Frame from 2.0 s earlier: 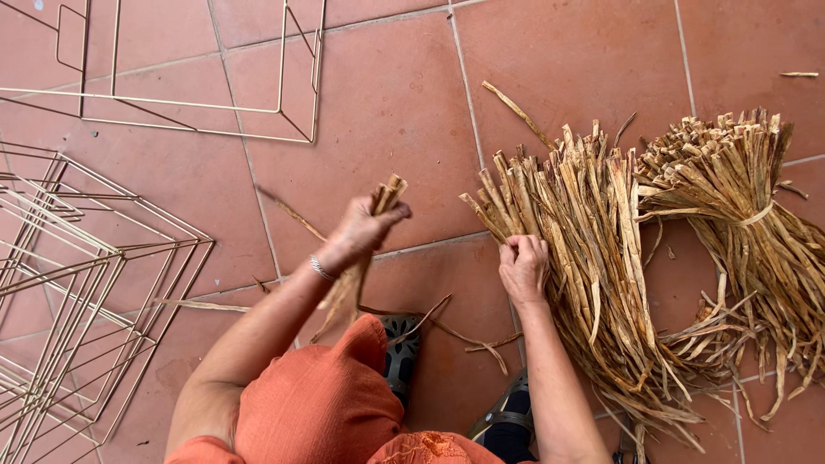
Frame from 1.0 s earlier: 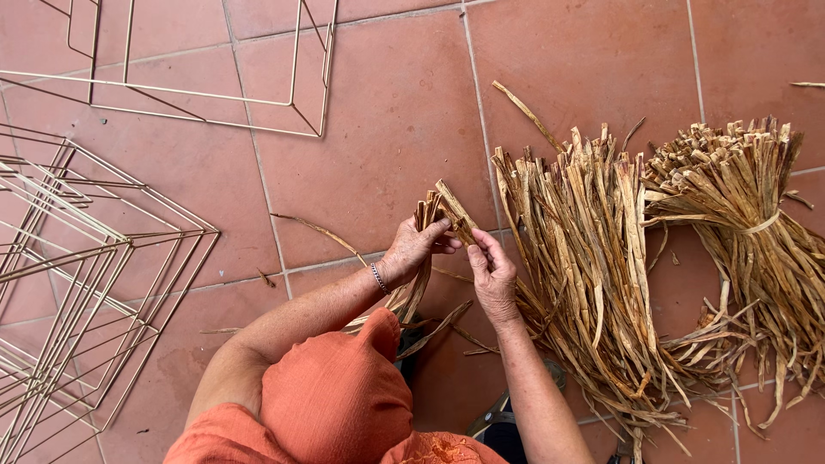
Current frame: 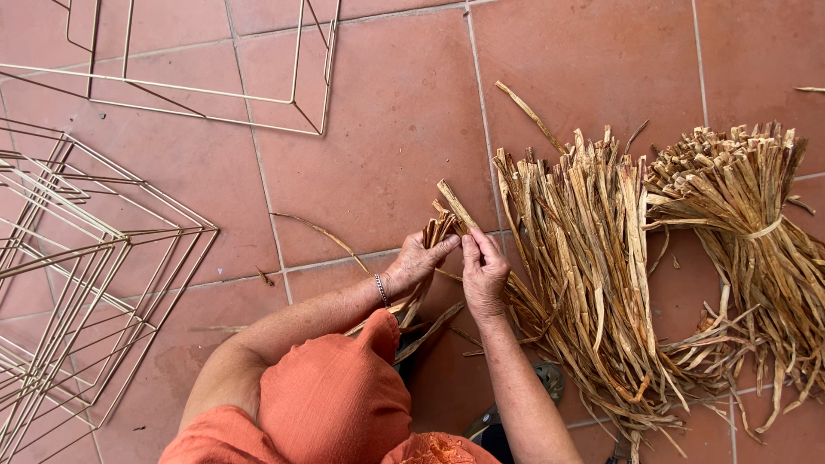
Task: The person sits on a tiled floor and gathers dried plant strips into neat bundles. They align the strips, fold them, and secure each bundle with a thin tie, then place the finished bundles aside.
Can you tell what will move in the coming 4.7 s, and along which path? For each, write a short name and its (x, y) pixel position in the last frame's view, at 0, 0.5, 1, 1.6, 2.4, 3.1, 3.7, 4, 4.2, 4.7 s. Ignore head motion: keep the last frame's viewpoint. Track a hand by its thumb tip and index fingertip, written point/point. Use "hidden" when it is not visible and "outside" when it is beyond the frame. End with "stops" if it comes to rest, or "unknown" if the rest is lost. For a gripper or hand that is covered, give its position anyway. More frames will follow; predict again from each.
bundle of dried plant strips: (415, 286) (419, 285) (408, 277) (416, 281) (423, 286) (418, 297) (425, 295) (426, 281) (433, 279) (424, 303)
left hand: (455, 240)/(454, 246) (437, 238)/(448, 247) (432, 235)/(431, 229) (444, 230)/(443, 233) (415, 223)/(422, 246) (425, 243)/(433, 241) (435, 250)/(434, 245) (422, 225)/(431, 226) (423, 223)/(432, 225) (437, 252)/(430, 252)
right hand: (464, 237)/(466, 224) (475, 244)/(482, 228) (472, 255)/(473, 254) (470, 257)/(464, 259) (473, 267)/(475, 268) (463, 275)/(467, 275) (492, 241)/(497, 235) (473, 274)/(471, 271) (459, 287)/(457, 282) (507, 230)/(519, 224)

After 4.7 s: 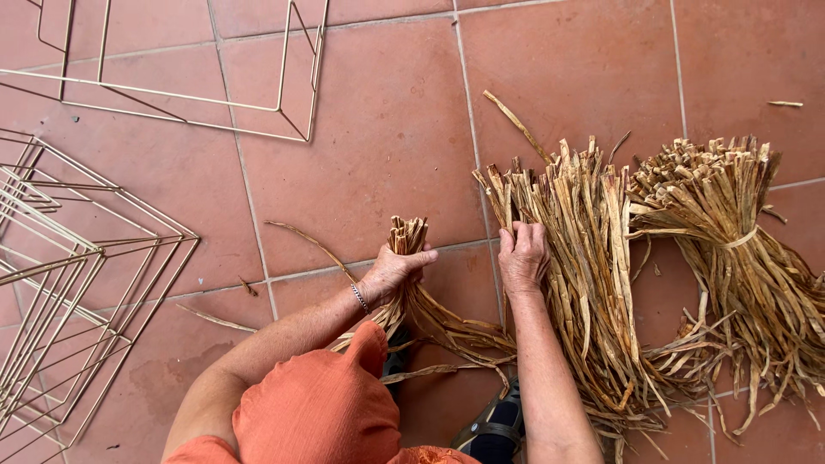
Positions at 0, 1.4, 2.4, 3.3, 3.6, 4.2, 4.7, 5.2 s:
bundle of dried plant strips: (419, 303) (429, 307) (434, 308) (432, 298) (435, 300) (439, 302) (434, 306) (439, 309)
left hand: (433, 252)/(426, 251) (435, 260)/(433, 256) (435, 258)/(435, 255) (434, 255)/(432, 250) (435, 250)/(434, 249) (437, 253)/(435, 250) (441, 265)/(446, 249) (435, 252)/(432, 257)
right hand: (503, 231)/(514, 226) (513, 231)/(515, 230) (501, 241)/(518, 233) (451, 284)/(459, 277) (459, 271)/(458, 265) (460, 271)/(458, 271) (446, 260)/(451, 253) (515, 262)/(539, 257)

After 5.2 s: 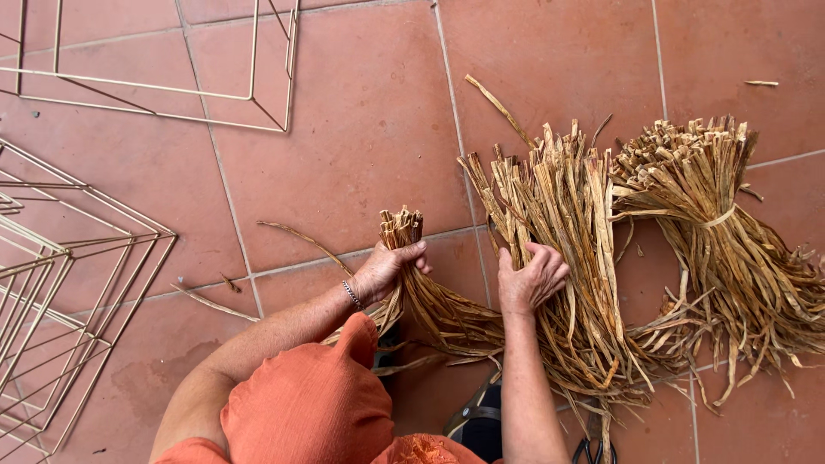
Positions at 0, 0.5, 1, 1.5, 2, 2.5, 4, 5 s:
bundle of dried plant strips: (428, 299) (430, 289) (425, 278) (420, 281) (422, 284) (422, 297) stops
left hand: (423, 242)/(421, 247) (424, 235)/(424, 230) (417, 229)/(417, 227) (423, 236)/(418, 233) (414, 230)/(417, 228) (417, 246)/(413, 243) (410, 243)/(415, 228) (410, 247)/(418, 235)
right hand: (503, 250)/(527, 246) (501, 261)/(508, 244) (450, 284)/(454, 271) (438, 301)/(438, 288) (491, 231)/(498, 217) (489, 217)/(493, 221) (473, 267)/(475, 257) (430, 267)/(433, 267)

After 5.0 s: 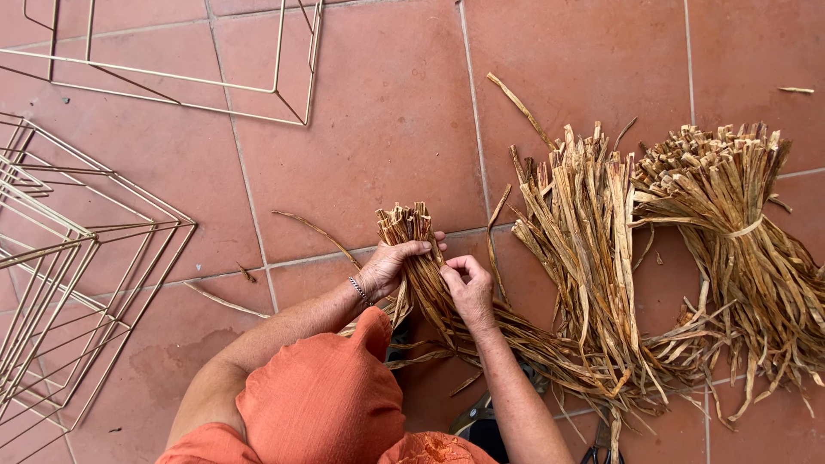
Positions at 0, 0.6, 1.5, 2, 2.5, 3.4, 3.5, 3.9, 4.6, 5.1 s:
bundle of dried plant strips: (436, 296) (434, 302) (463, 299) hidden (771, 191) (798, 126) (722, 138) (425, 150) (325, 206) (348, 184)
left hand: (424, 247)/(432, 235) (429, 252)/(429, 237) (451, 255)/(456, 216) unknown
right hand: (443, 268)/(446, 268) (476, 232)/(484, 234) (556, 250)/(549, 241) (564, 263)/(564, 255) (660, 342)/outside outside outside (474, 90)/(481, 75) (409, 150)/(413, 168) (407, 170)/(408, 171)

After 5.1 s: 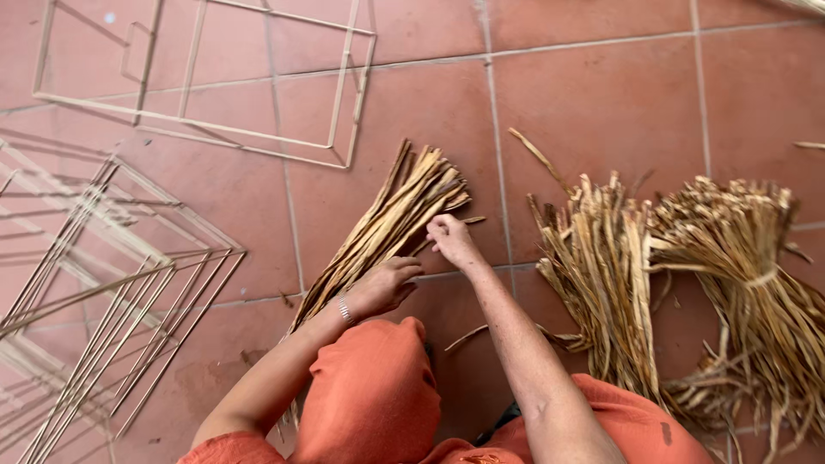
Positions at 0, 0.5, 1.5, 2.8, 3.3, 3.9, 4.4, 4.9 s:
large tied bundle of dried strips: (763, 299) (763, 299) (763, 299) (763, 299) (763, 299) (763, 299) (768, 312) (789, 321)
loose pile of dried strips: (608, 286) (625, 306) (626, 314) (631, 313) (631, 313) (625, 318) (674, 313) (674, 313)
small bunch of dried strips: hidden hidden hidden (568, 303) (569, 306) (596, 323) (655, 365) (661, 379)
left hand: (410, 287)/(417, 270) (441, 266)/(446, 245) (566, 298)/(561, 296) (557, 269)/(552, 252) (567, 274)/(564, 267) (615, 278)/(610, 284) (683, 316)/(662, 326) (685, 321)/(668, 337)
right hand: (429, 225)/(430, 227) (568, 278)/(579, 267) (602, 306)/(609, 303) (588, 311)/(584, 306) (575, 316)/(571, 299) (629, 303)/(644, 295) (677, 272)/(681, 261) (697, 261)/(704, 254)

